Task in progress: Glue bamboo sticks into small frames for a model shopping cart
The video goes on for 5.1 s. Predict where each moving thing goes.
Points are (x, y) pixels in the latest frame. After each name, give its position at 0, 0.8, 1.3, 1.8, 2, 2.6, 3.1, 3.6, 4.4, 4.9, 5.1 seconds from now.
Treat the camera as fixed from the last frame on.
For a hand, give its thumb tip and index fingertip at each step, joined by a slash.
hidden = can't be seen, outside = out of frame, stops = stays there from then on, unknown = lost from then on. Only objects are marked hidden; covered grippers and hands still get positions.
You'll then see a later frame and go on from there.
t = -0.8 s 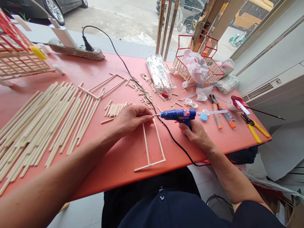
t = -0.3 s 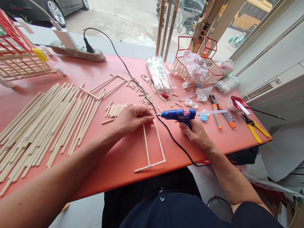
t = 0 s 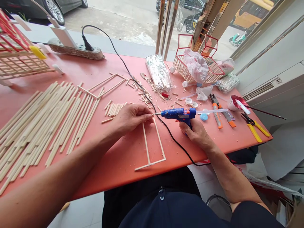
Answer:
blue hot glue gun: (181, 115) (181, 115) (181, 115) (181, 115) (181, 115) (180, 115) (181, 116) (181, 125) (225, 118) (228, 121) (228, 121)
right hand: (179, 121)/(174, 122) (178, 122)/(175, 123) (178, 121)/(174, 122) (178, 122)/(173, 122) (177, 122)/(173, 121) (178, 122)/(174, 123) (178, 123)/(174, 121) (182, 132)/(179, 122) (224, 121)/(228, 118) (156, 128)/(171, 138) (154, 129)/(168, 137)

